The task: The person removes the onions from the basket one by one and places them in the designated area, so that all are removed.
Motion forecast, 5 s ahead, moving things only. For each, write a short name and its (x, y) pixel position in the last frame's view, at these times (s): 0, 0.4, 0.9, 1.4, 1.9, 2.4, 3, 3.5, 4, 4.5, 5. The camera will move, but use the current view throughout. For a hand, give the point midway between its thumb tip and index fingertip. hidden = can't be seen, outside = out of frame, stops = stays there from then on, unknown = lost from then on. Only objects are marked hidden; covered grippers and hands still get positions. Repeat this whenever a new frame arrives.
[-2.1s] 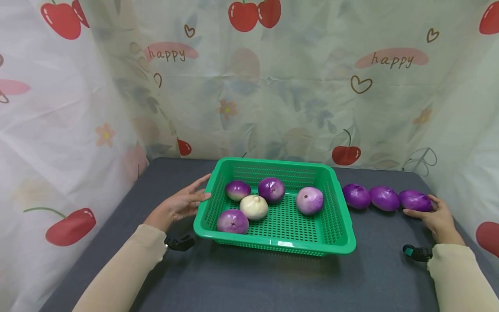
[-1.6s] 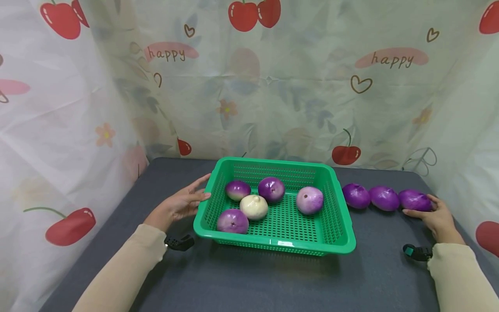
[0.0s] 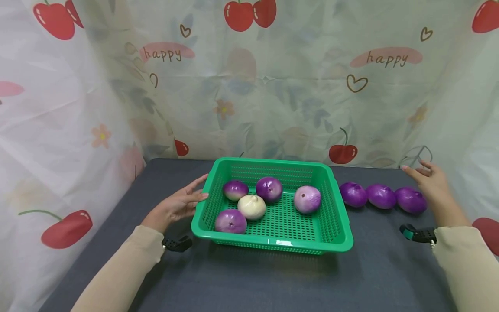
right hand: (407, 160) (369, 140) (325, 138) (288, 150) (261, 161) (252, 182) (251, 197) (253, 209) stops

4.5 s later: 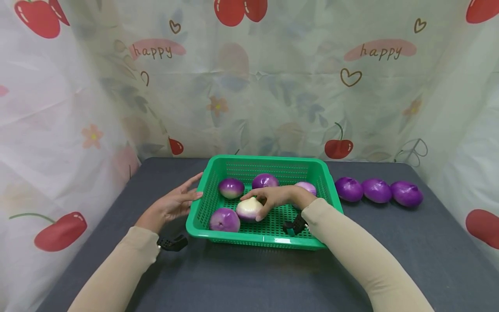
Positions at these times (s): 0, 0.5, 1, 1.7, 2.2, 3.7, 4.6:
white-topped purple onion: (249, 209) (250, 205) (255, 182) (311, 157) (345, 163) (352, 210) (353, 211)
right hand: (249, 207) (249, 203) (254, 180) (309, 158) (342, 163) (346, 207) (348, 208)

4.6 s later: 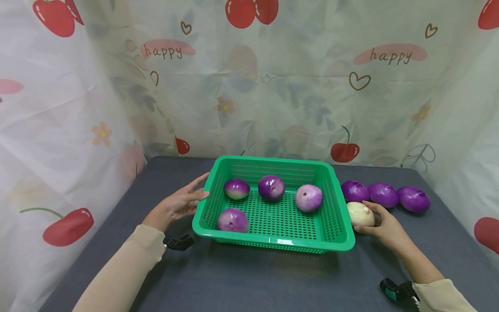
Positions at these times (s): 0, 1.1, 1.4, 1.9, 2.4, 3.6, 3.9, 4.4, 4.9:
purple and white onion: (271, 188) (271, 188) (271, 188) (271, 188) (271, 188) (271, 188) (271, 188) (263, 193) (259, 202)
right hand: (354, 212) (355, 212) (355, 211) (359, 200) (344, 170) (265, 167) (265, 173) (262, 187) (260, 199)

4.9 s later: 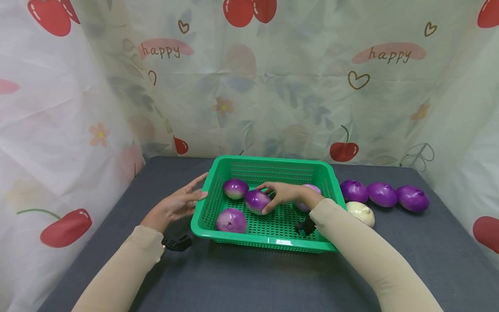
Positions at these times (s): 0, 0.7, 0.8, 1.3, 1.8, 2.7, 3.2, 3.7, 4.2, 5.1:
purple and white onion: (258, 202) (257, 185) (259, 178) (275, 165) (302, 167) (352, 168) (383, 179) (398, 197) (396, 213) (391, 218)
right hand: (259, 199) (257, 180) (259, 173) (276, 163) (302, 161) (351, 163) (381, 176) (397, 194) (391, 207) (391, 214)

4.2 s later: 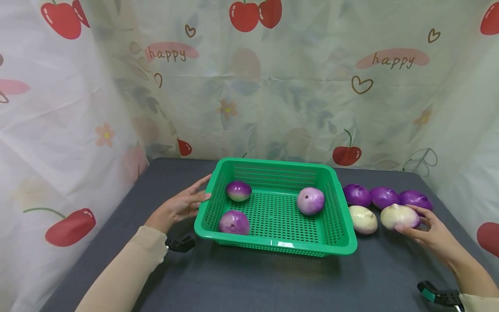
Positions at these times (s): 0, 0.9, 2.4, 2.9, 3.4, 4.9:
right hand: (394, 211) (394, 219) (393, 215) (383, 184) (333, 151) (230, 217)

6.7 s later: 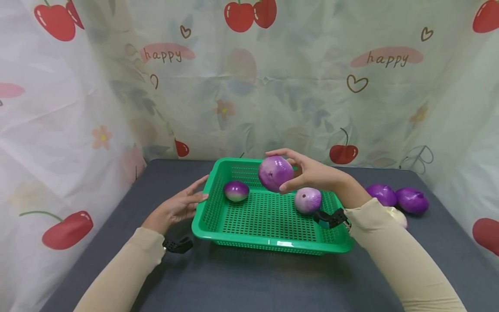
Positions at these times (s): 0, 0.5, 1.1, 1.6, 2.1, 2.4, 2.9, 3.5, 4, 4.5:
light purple and white onion: (276, 173) (307, 177) (328, 182) (356, 183) (383, 184) (395, 190) (418, 198) (439, 208) (431, 221) (427, 224)
right hand: (273, 172) (303, 174) (328, 176) (355, 178) (378, 179) (389, 185) (411, 188) (426, 200) (421, 211) (418, 214)

